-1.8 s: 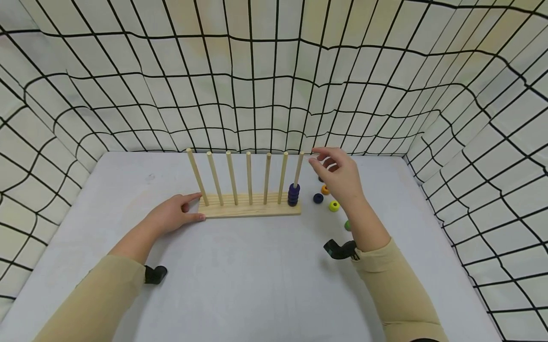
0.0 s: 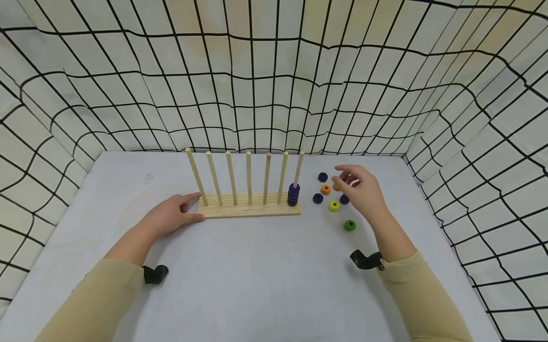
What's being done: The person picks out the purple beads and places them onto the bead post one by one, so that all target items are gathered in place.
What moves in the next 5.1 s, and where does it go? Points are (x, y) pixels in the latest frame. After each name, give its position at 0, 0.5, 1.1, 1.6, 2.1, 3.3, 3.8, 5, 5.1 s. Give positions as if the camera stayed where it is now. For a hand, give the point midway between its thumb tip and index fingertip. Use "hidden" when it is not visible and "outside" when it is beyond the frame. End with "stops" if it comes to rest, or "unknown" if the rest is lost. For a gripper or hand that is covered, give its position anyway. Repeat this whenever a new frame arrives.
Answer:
right hand: (322, 173) (329, 181) (340, 187) (340, 193) (337, 198) (332, 199) (333, 200) (331, 194) (331, 193)

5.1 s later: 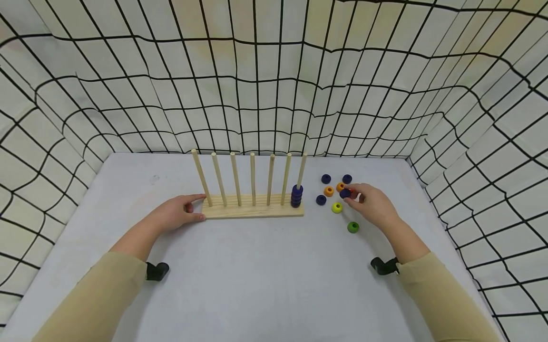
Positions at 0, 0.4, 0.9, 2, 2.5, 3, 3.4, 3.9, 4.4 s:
purple bead: (345, 193) (342, 190) (335, 187) (325, 174) (321, 170) (318, 163) (314, 156) (311, 152) (308, 152)
right hand: (333, 195) (330, 192) (323, 187) (313, 174) (310, 170) (306, 163) (303, 156) (299, 153) (295, 152)

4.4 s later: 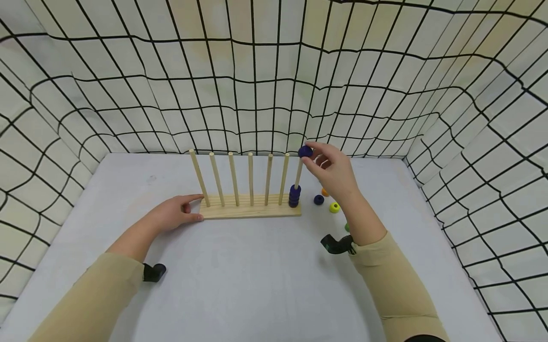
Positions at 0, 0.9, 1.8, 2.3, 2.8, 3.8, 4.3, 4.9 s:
purple bead: (306, 152) (303, 154) (304, 156) (304, 156) (296, 185) stops
right hand: (293, 152) (291, 154) (291, 157) (292, 156) (299, 156) (307, 165) (309, 173) (309, 185)

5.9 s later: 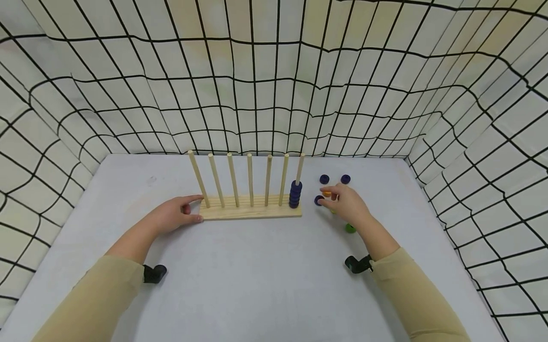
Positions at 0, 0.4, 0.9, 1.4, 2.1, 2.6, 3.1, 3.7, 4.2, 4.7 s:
purple bead: (319, 200) (319, 200) (319, 200) (319, 200) (319, 197) (320, 192) (318, 189) (319, 185) (320, 181) (321, 176)
right hand: (308, 196) (307, 197) (307, 199) (308, 200) (308, 198) (309, 193) (308, 191) (309, 187) (308, 182) (309, 178)

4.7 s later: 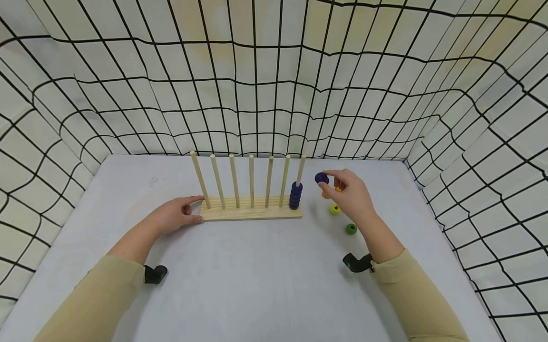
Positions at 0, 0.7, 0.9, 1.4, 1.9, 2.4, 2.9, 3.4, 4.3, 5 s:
purple bead: (321, 178) (323, 168) (323, 167) (321, 164) (317, 159) (312, 156) (307, 154) (305, 156) (304, 158) (298, 182)
right hand: (310, 179) (312, 170) (312, 168) (310, 165) (305, 160) (301, 157) (297, 155) stops

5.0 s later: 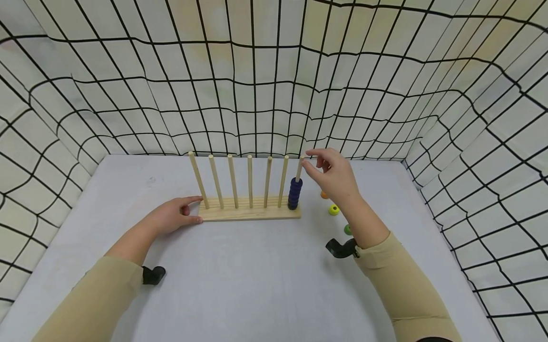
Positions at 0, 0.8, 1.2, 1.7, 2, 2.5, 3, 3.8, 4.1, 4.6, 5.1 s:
right hand: (293, 159) (301, 161) (304, 163) (307, 167) (308, 169) (308, 173) (310, 180) stops

